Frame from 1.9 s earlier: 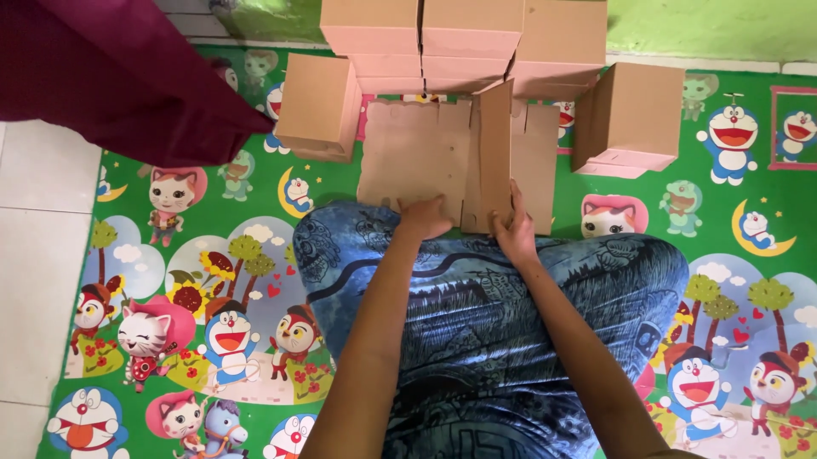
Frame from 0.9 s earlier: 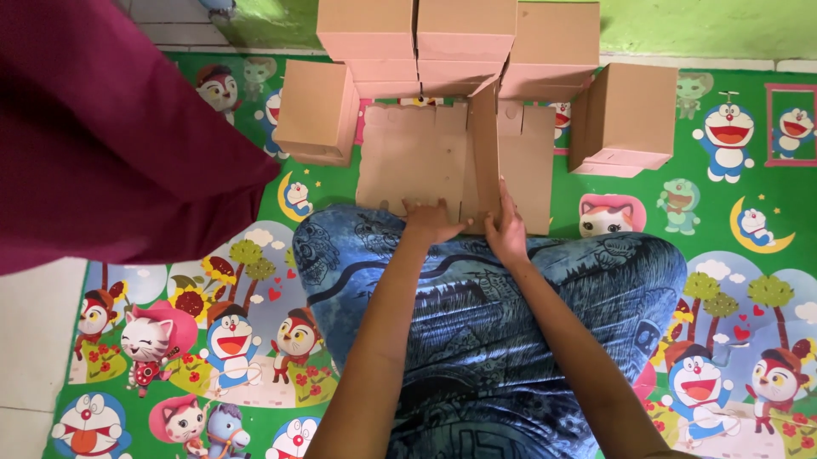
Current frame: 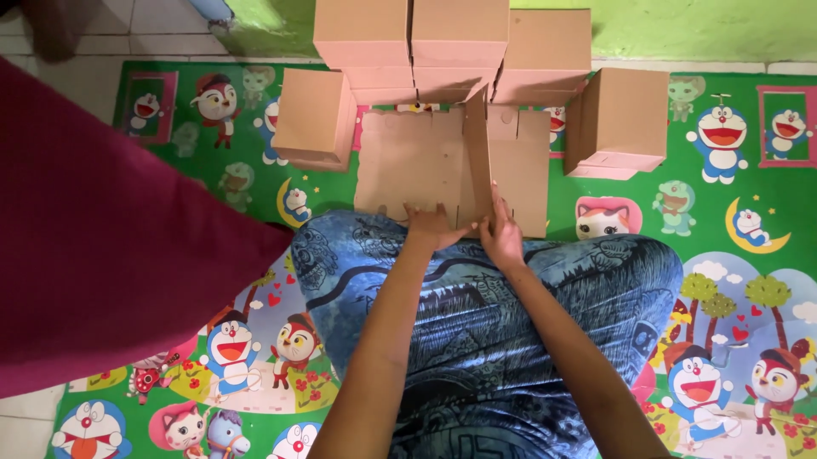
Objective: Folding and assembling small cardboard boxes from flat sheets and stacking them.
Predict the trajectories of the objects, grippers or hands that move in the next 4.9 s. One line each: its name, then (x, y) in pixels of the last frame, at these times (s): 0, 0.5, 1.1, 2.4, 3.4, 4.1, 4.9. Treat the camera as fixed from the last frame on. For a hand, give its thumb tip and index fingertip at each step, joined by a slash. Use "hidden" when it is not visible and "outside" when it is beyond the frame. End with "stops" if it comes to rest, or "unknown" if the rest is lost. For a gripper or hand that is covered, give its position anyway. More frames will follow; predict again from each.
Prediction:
flat die-cut cardboard box sheet: (440, 171) (440, 170) (443, 164) (439, 170) (439, 160) (420, 163) (424, 163)
maroon curtain: (102, 242) (102, 242) (102, 242) (148, 120) (134, 73) outside outside
left hand: (472, 226)/(441, 203) (473, 222)/(440, 203) (477, 216)/(445, 202) (286, 233)/(280, 227) (229, 120)/(214, 93) (422, 177)/(418, 167) (410, 180)/(420, 163)
right hand: (482, 221)/(489, 183) (481, 220)/(488, 183) (485, 217)/(493, 179) (488, 222)/(501, 183) (489, 216)/(507, 179) (448, 213)/(444, 178) (450, 194)/(440, 160)

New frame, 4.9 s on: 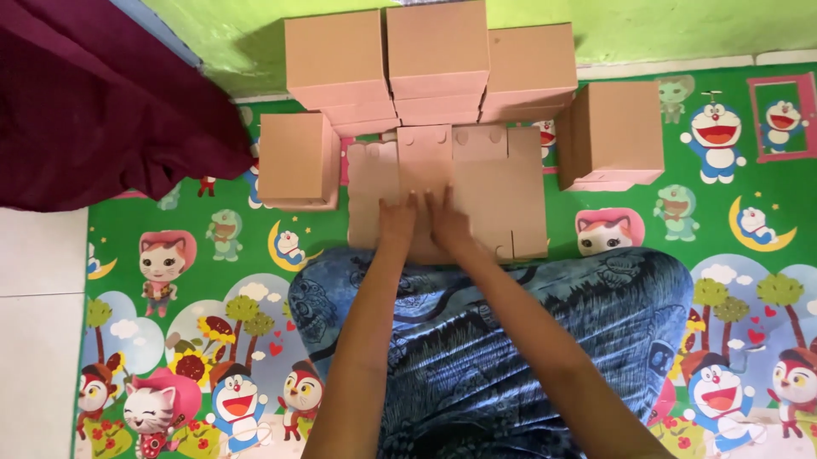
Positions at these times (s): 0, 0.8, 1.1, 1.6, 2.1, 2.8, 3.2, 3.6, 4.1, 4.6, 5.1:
left hand: (401, 211)/(410, 193) (402, 217)/(408, 195) (401, 219)/(408, 194) (394, 221)/(404, 191) (396, 210)/(395, 186) (394, 224)/(401, 198) (395, 224)/(400, 199) (393, 224)/(398, 199) (394, 227)/(395, 193) (401, 218)/(391, 201) (437, 244)/(450, 219)
right hand: (443, 226)/(430, 191) (424, 177)/(411, 147) (425, 175)/(410, 140) (429, 236)/(441, 202) (425, 264)/(410, 248) (432, 179)/(410, 159) (429, 168)/(411, 148) (430, 226)/(426, 206) (427, 258)/(420, 251) (427, 264)/(418, 245) (460, 237)/(487, 212)

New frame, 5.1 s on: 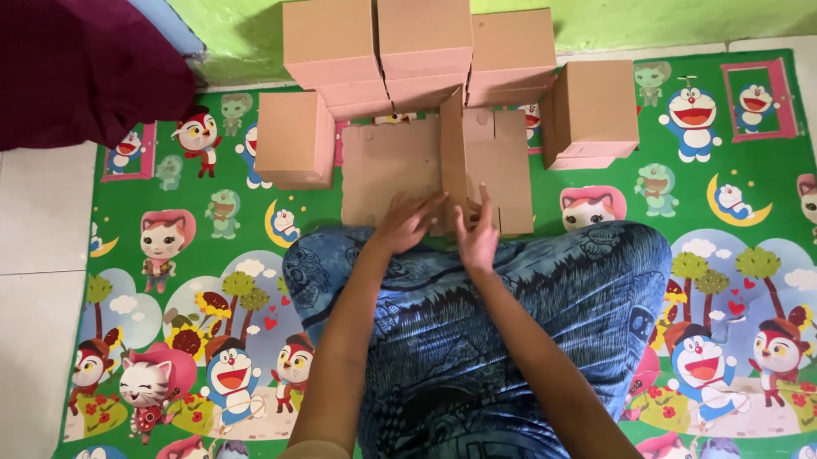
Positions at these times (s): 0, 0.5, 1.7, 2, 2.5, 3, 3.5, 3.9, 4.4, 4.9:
flat die-cut cardboard box sheet: (415, 173) (420, 177) (420, 183) (419, 187) (421, 182) (419, 183) (421, 183) (426, 179) (437, 180) (449, 177)
left hand: (435, 218)/(447, 193) (366, 195)/(331, 191) (369, 181)/(367, 153) (364, 191)/(365, 157) (368, 225)/(373, 194) (365, 211)/(362, 190) (370, 193)/(364, 194) (391, 194)/(385, 198) (405, 171)/(397, 159) (468, 178)/(459, 160)
right hand: (457, 209)/(483, 184) (475, 223)/(480, 187) (478, 227)/(471, 171) (478, 228)/(470, 173) (479, 224)/(478, 171) stops

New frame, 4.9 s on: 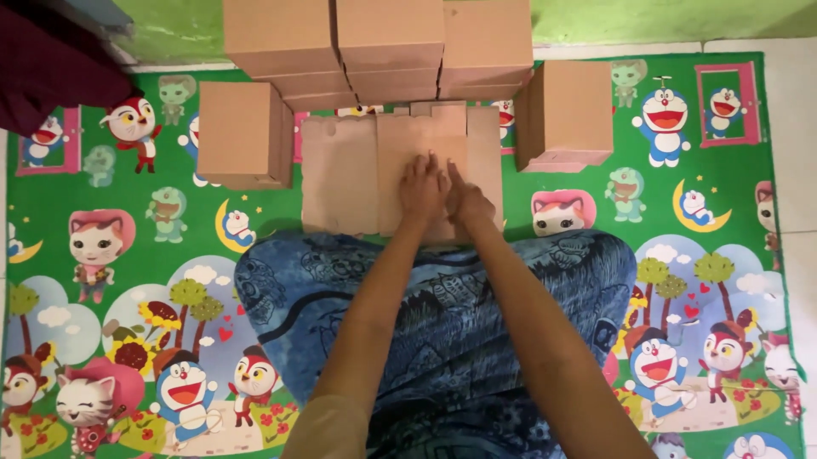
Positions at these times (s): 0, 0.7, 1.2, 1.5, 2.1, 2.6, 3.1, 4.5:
flat die-cut cardboard box sheet: (424, 173) (431, 173) (429, 174) (427, 174) (418, 171) (394, 174) stops
left hand: (444, 176)/(435, 156) (440, 157)/(434, 127) (425, 197)/(428, 170) (433, 251)/(438, 222) (444, 257)/(430, 260) (432, 254)/(422, 260) (415, 245)/(412, 246) (418, 220)/(415, 194)
right hand: (451, 219)/(454, 164) (456, 222)/(441, 169) (457, 220)/(440, 168) (455, 219)/(438, 168) (441, 197)/(434, 188) (426, 228)/(442, 184) (473, 210)/(472, 206) (445, 242)/(441, 214)

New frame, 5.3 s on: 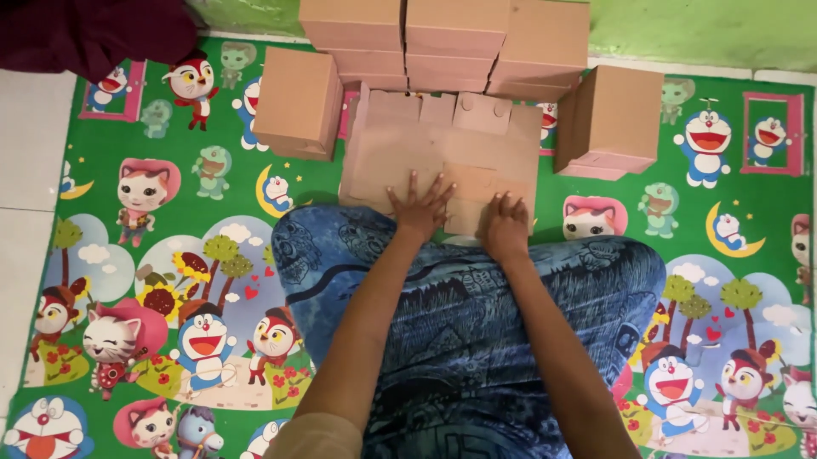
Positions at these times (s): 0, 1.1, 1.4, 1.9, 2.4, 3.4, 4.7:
left hand: (450, 210)/(454, 186) (465, 229)/(462, 188) (446, 227)/(441, 180) (433, 228)/(451, 193) (427, 214)/(432, 198) (420, 173)/(411, 172) (402, 203)/(404, 167)
right hand: (483, 235)/(498, 194) (491, 227)/(481, 191) (491, 222)/(486, 190) (478, 217)/(464, 188) (474, 211)/(458, 188) (476, 202)/(456, 179) (431, 224)/(419, 177)

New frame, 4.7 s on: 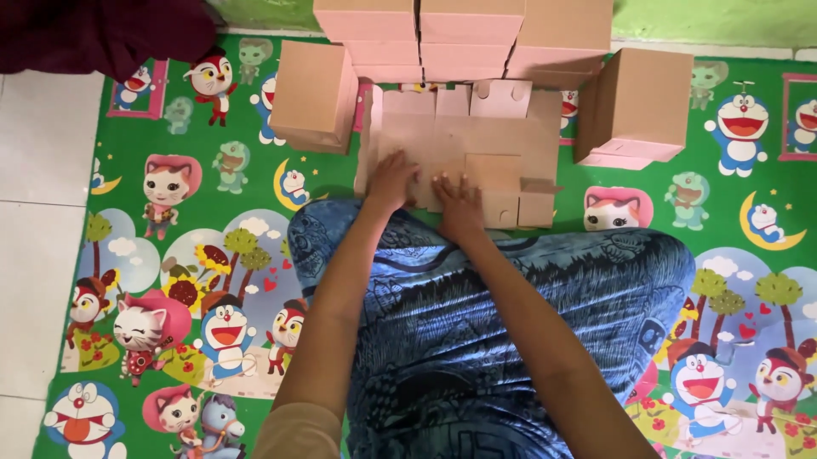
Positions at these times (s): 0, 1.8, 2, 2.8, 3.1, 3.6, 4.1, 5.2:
flat die-cut cardboard box sheet: (461, 153) (476, 157) (471, 157) (478, 164) (480, 165) (477, 165) (475, 164) (464, 159)
left hand: (416, 206)/(418, 168) (404, 151)/(416, 151) (416, 164)/(414, 166) (413, 175)/(419, 167) (419, 170)/(417, 168) (416, 170)/(411, 175) (412, 170)/(410, 176) (417, 174)/(428, 160)
right hand: (445, 227)/(434, 179) (406, 190)/(415, 176) (408, 191)/(415, 182) (402, 196)/(410, 188) (399, 196)/(415, 183) (404, 199)/(415, 192) (402, 196)/(413, 191) (487, 205)/(478, 196)

